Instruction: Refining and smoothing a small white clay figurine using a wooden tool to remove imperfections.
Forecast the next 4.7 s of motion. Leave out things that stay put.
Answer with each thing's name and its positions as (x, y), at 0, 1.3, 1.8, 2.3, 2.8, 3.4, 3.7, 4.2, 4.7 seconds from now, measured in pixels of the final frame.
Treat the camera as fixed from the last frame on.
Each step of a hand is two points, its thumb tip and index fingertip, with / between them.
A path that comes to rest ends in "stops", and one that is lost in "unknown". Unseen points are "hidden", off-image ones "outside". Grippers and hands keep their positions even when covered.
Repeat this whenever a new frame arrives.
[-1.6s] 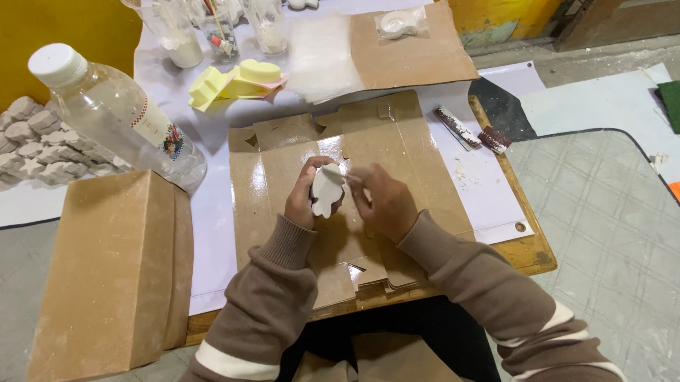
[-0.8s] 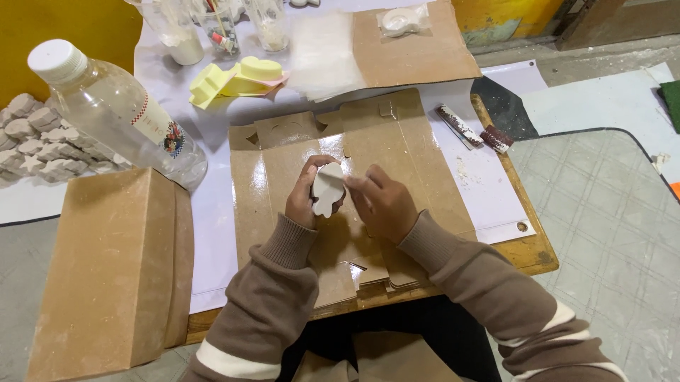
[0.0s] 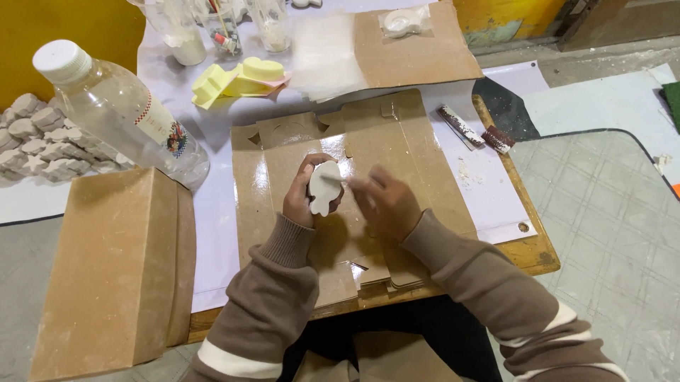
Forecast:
small white clay figurine: (324, 187) (314, 181) (316, 183) (320, 187) (325, 191) (328, 195) (329, 194) (344, 202) (356, 171)
thin wooden sculpting tool: (343, 180) (339, 191) (344, 184) (346, 177) (350, 171) (350, 173) (350, 173) (357, 172) (380, 147)
left hand: (308, 167)/(332, 158) (298, 162)/(320, 151) (299, 165)/(322, 154) (305, 166)/(329, 158) (313, 169)/(335, 166) (317, 171)/(340, 171) (318, 171)/(344, 169) (330, 181)/(341, 168) (377, 207)/(341, 150)
right hand: (355, 189)/(347, 185) (354, 197)/(344, 195) (356, 192)/(347, 189) (359, 184)/(354, 182) (363, 175)/(357, 176) (363, 175)/(357, 177) (365, 174)/(357, 176) (348, 183)/(344, 175) (371, 155)/(363, 173)

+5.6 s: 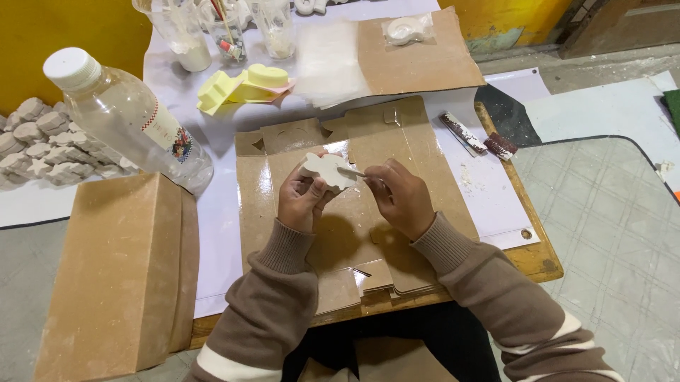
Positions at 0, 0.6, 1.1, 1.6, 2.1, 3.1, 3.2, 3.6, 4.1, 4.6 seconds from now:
small white clay figurine: (330, 170) (335, 176) (328, 172) (333, 171) (337, 173) (340, 175) (340, 176) (335, 184) (336, 187) (343, 186)
thin wooden sculpting tool: (356, 173) (358, 172) (357, 179) (373, 156) (365, 181) (379, 175) (372, 189) (366, 161) (351, 168) (352, 166)
left hand: (318, 179)/(320, 155) (321, 185)/(327, 161) (316, 180)/(324, 154) (322, 177)/(327, 152) (317, 166)/(322, 149) (329, 173)/(331, 154) (329, 174)/(333, 159) (330, 174)/(335, 164) (335, 178)/(341, 162) (344, 181)/(338, 152)
right hand: (370, 179)/(366, 176) (373, 174)/(364, 173) (371, 178)/(361, 175) (385, 162)/(379, 158) (348, 197)/(352, 164) (395, 177)/(369, 141) (388, 187)/(350, 166) (376, 170)/(373, 162) (364, 177)/(357, 169) (365, 175)/(359, 167)

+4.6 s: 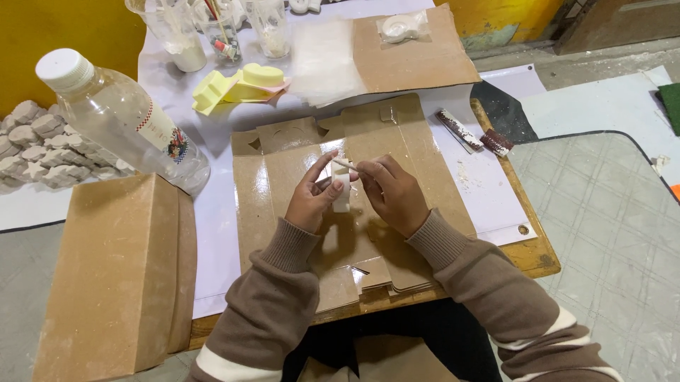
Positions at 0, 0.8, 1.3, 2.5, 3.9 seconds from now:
small white clay figurine: (341, 186) (337, 177) (339, 177) (331, 173) (326, 166)
thin wooden sculpting tool: (350, 166) (347, 175) (349, 174) (342, 186) (355, 174)
left hand: (341, 181)/(336, 152) (333, 178)/(326, 149) (332, 172)/(328, 148) (316, 169)/(321, 146) (311, 168)/(314, 147)
right hand: (363, 174)/(356, 166) (360, 180)/(352, 173) (360, 180)/(353, 174) (356, 190)/(345, 182) (367, 180)/(358, 171)

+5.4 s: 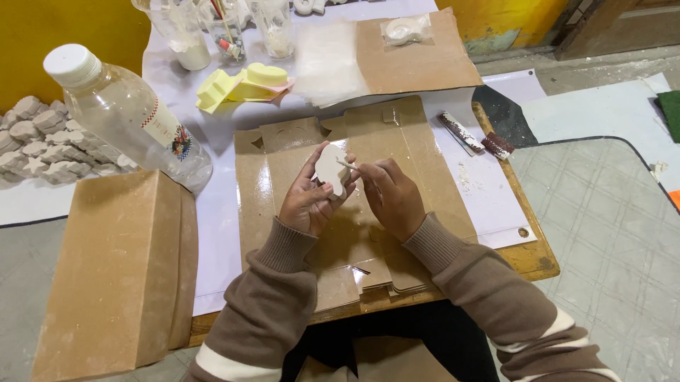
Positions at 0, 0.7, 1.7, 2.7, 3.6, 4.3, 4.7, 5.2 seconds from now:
small white clay figurine: (333, 170) (335, 172) (340, 183) (337, 181) (344, 192) (349, 195) (345, 185) (329, 178)
thin wooden sculpting tool: (352, 166) (356, 158) (356, 168) (355, 170) (359, 170) (358, 176) (375, 166) (375, 158)
left hand: (332, 187)/(326, 146) (334, 190)/(330, 147) (338, 183)/(338, 161) (336, 181)/(335, 160) (350, 192)/(349, 170) (355, 201)/(357, 177) (356, 201)/(344, 169) (330, 178)/(326, 163)
right hand: (367, 176)/(361, 167) (372, 169)/(364, 160) (372, 169)/(363, 166) (370, 174)/(362, 169) (378, 168)/(368, 169) (376, 169)/(365, 173) (356, 185)/(361, 162) (367, 170)/(369, 146)

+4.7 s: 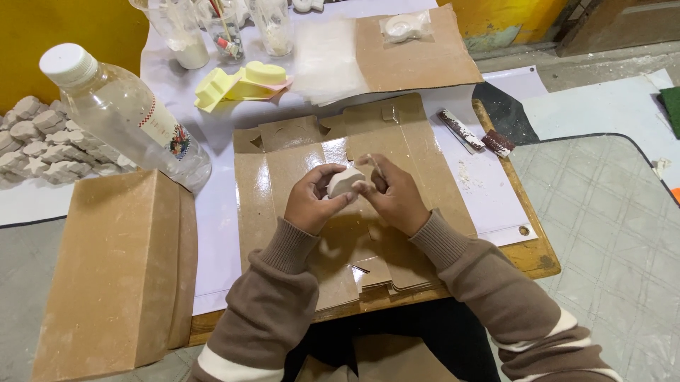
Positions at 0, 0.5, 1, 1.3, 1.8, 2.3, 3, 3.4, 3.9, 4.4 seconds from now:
small white clay figurine: (344, 184) (328, 177) (342, 176) (338, 170) (329, 163) (335, 162) (342, 172) (341, 170) (344, 179) (345, 178)
thin wooden sculpting tool: (374, 164) (374, 157) (354, 155) (351, 160) (340, 181) (361, 164) (349, 175) (349, 175) (350, 165) (351, 166)
left hand: (355, 200)/(342, 168) (329, 177)/(325, 162) (326, 181)/(334, 155) (311, 175)/(326, 151) (311, 177)/(318, 147) (323, 186)/(320, 148) (353, 194)/(334, 152) (352, 187)/(336, 155) (355, 190)/(343, 160) (351, 184)/(340, 164)
right hand: (355, 184)/(359, 161) (366, 169)/(368, 144) (372, 166)/(361, 157) (368, 170)/(357, 162) (352, 191)/(340, 184) (368, 174)/(362, 160) (371, 174)/(357, 171) (370, 175)/(355, 171) (371, 170)/(357, 163) (370, 171)/(355, 164)

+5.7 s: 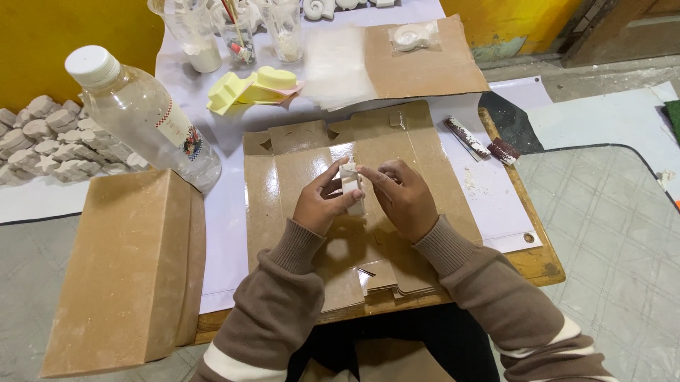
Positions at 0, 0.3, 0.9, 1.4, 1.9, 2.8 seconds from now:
left hand: (364, 193)/(346, 156) (363, 192)/(341, 152) (366, 204)/(337, 149) (359, 202)/(334, 153) (357, 196)/(343, 160) (361, 207)/(346, 163)

